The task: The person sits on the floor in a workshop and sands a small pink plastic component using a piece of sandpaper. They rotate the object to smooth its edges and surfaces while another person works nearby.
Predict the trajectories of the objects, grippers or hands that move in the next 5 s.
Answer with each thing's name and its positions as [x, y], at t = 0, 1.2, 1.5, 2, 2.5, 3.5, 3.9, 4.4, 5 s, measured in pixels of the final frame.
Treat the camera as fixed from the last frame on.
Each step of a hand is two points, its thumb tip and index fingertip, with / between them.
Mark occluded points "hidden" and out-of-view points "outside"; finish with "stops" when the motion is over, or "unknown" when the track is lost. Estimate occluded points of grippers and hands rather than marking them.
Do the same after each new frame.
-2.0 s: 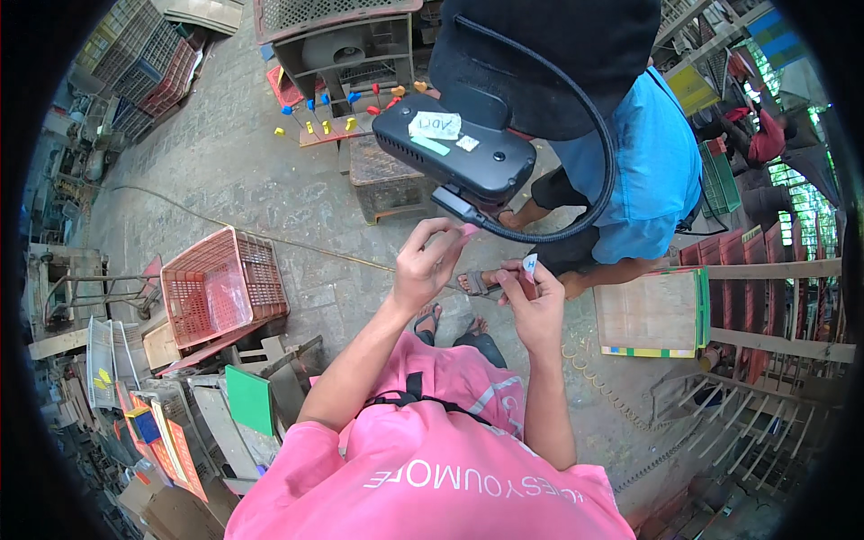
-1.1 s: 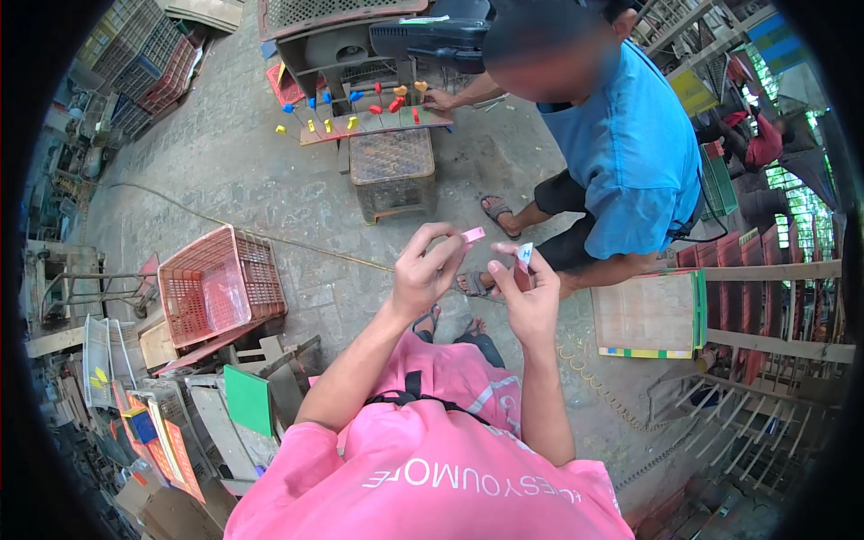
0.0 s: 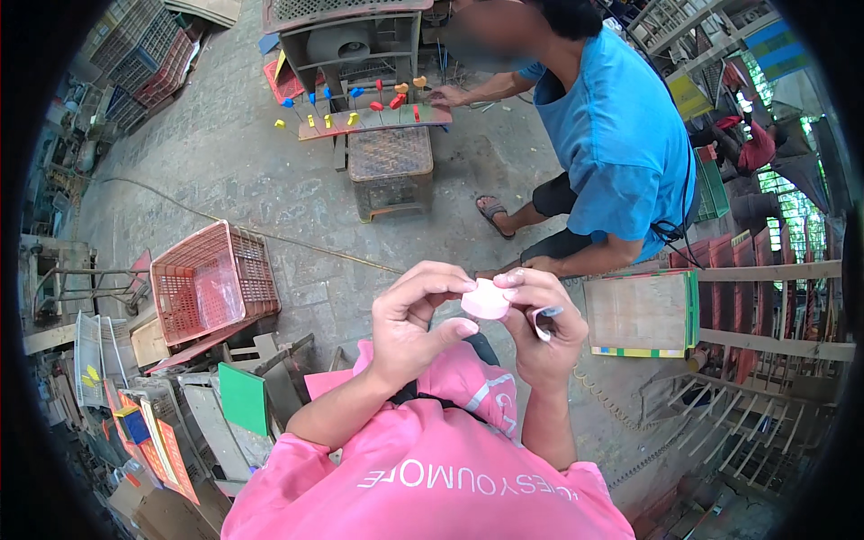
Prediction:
small pink crescent-shaped piece: [485, 301] [547, 438] [555, 476] [563, 513] [573, 518] [573, 518] [571, 516] [570, 526] [564, 527]
folded piece of sandpaper: [544, 321] [609, 460] [602, 504] [607, 513] [610, 530] [608, 534] [601, 532] [592, 530] [573, 538]
left hand: [476, 323]/[468, 286] [536, 452]/[562, 401] [546, 495]/[563, 439] [550, 529]/[578, 482] [569, 528]/[588, 487] [566, 533]/[594, 495] [567, 530]/[590, 490] [562, 539]/[589, 504] outside/[585, 508]
right hand: [497, 311]/[508, 295] [564, 460]/[601, 425] [558, 501]/[597, 476] [571, 513]/[606, 489] [606, 539]/[610, 506] outside/[619, 515] [601, 530]/[606, 512] [583, 533]/[594, 524] [565, 539]/[579, 538]

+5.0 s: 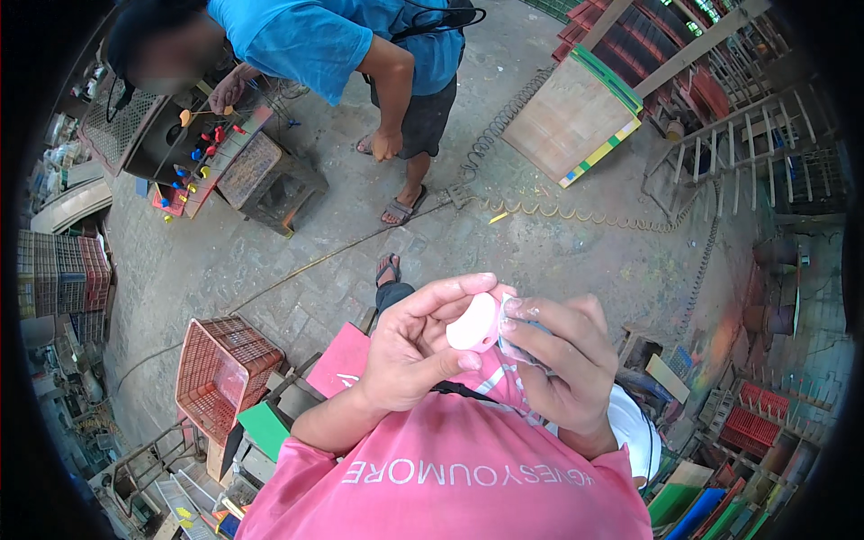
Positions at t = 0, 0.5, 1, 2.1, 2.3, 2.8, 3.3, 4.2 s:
small pink crescent-shaped piece: [474, 324] [466, 328] [462, 332] [475, 332] [481, 335] [485, 344] [497, 360] [477, 376]
folded piece of sandpaper: [513, 337] [498, 357] [493, 362] [515, 354] [522, 355] [545, 347] [579, 333] [517, 400]
left hand: [478, 360]/[484, 274] [471, 366]/[476, 281] [469, 368]/[472, 284] [479, 367]/[487, 283] [483, 371]/[491, 287] [479, 372]/[501, 298] [490, 392]/[514, 314] [469, 408]/[496, 318]
right hand: [520, 351]/[510, 328] [509, 364]/[492, 346] [503, 368]/[487, 347] [522, 371]/[511, 347] [528, 372]/[516, 351] [538, 367]/[538, 347] [511, 360]/[588, 279] [524, 415]/[513, 397]

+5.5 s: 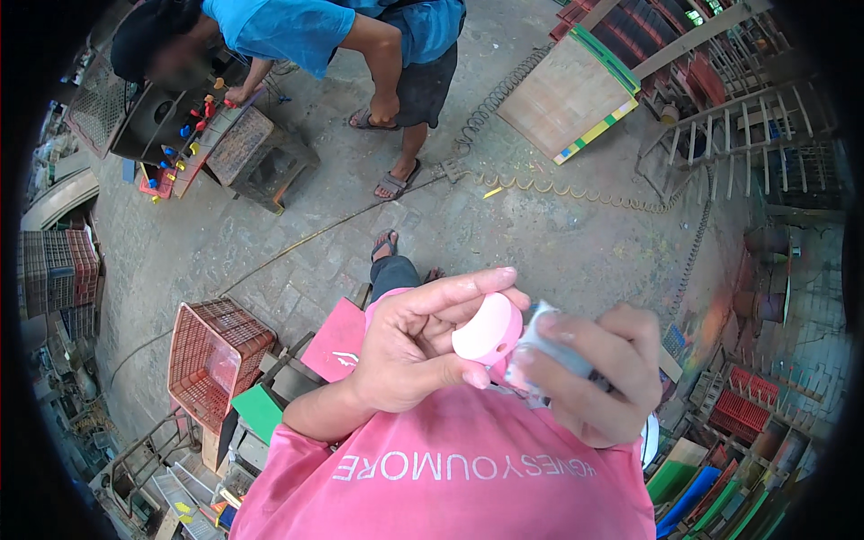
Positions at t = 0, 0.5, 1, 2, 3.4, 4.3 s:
small pink crescent-shaped piece: [487, 331] [492, 331] [497, 332] [508, 325] [507, 348] [511, 352]
folded piece of sandpaper: [545, 351] [534, 362] [539, 360] [552, 360] [542, 377] [549, 380]
left hand: [482, 395]/[500, 270] [480, 395]/[505, 269] [486, 396]/[509, 270] [496, 389]/[517, 269] [495, 421]/[516, 300] [504, 416]/[527, 307]
right hand: [531, 380]/[528, 362] [514, 380]/[520, 366] [517, 383]/[522, 368] [534, 381]/[538, 366] [525, 396]/[530, 385] [536, 395]/[537, 381]

